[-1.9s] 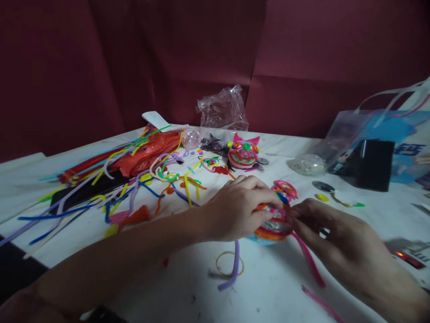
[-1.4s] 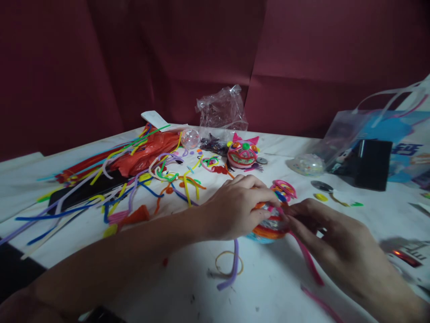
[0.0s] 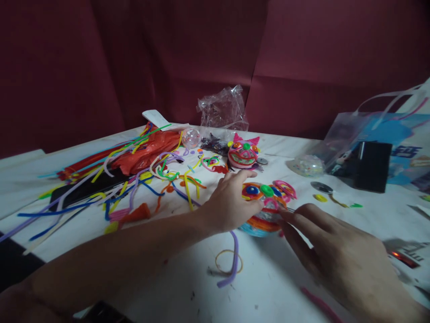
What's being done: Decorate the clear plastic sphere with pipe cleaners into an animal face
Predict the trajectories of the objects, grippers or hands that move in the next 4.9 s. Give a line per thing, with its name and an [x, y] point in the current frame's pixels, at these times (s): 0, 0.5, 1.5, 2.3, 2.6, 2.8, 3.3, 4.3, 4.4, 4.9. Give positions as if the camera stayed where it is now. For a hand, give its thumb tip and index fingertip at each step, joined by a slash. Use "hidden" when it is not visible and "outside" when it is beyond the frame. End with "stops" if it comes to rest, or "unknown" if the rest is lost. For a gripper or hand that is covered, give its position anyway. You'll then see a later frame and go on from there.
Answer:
left hand: [262, 201]/[258, 175] [262, 202]/[254, 182] [261, 208]/[260, 192] [261, 207]/[259, 190] [261, 207]/[253, 177] [257, 202]/[254, 174] [256, 199]/[278, 197] [260, 198]/[275, 201] stops
right hand: [291, 224]/[279, 220] [292, 221]/[278, 218] [275, 210]/[276, 218] [277, 210]/[287, 217] [272, 207]/[277, 183] [269, 206]/[270, 186] [266, 201]/[263, 188] [270, 198]/[267, 182] [270, 200]/[267, 183] [285, 189]/[291, 196]

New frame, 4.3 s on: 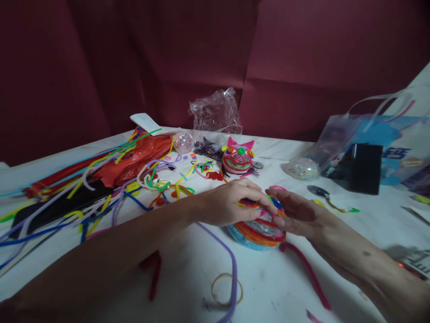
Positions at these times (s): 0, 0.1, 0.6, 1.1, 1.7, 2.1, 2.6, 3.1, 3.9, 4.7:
left hand: [260, 215]/[276, 218] [261, 216]/[277, 217] [260, 217]/[276, 215] [260, 218]/[278, 217] [262, 220]/[279, 215] [261, 219]/[281, 208] [258, 218]/[277, 215] [253, 225]/[267, 218] [246, 212]/[257, 213] [259, 226]/[258, 207]
right hand: [271, 215]/[265, 192] [271, 218]/[265, 194] [289, 206]/[293, 211] [281, 219]/[279, 226] [289, 222]/[282, 228] [287, 219]/[282, 226] [286, 220]/[282, 228] [278, 220]/[274, 228] [275, 228]/[260, 222] [277, 233]/[258, 220]

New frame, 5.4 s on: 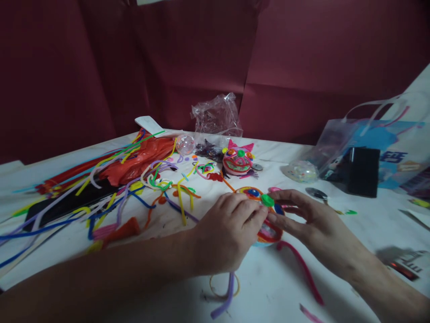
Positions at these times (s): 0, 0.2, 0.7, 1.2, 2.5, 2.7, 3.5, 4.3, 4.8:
left hand: [257, 231]/[267, 210] [258, 234]/[270, 211] [257, 236]/[262, 203] [254, 202]/[247, 212] [253, 224]/[257, 206] [246, 207]/[243, 215] [258, 208]/[252, 216] [267, 249]/[266, 211] [252, 268]/[266, 219]

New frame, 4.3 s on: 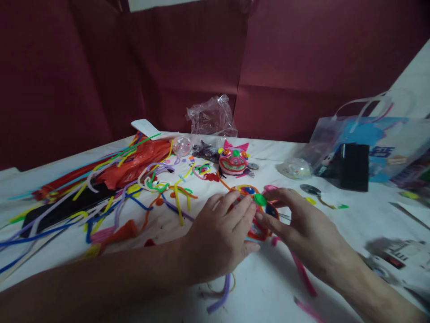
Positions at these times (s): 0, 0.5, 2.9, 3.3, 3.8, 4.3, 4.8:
left hand: [260, 245]/[258, 209] [248, 264]/[259, 216] [250, 235]/[260, 214] [251, 236]/[261, 217] [251, 236]/[256, 219] [250, 237]/[259, 218] [250, 239]/[261, 217]
right hand: [263, 210]/[264, 202] [266, 207]/[265, 202] [318, 212]/[307, 218] [272, 206]/[262, 199] [268, 206]/[256, 203] [269, 204]/[259, 206] [274, 204]/[263, 206]

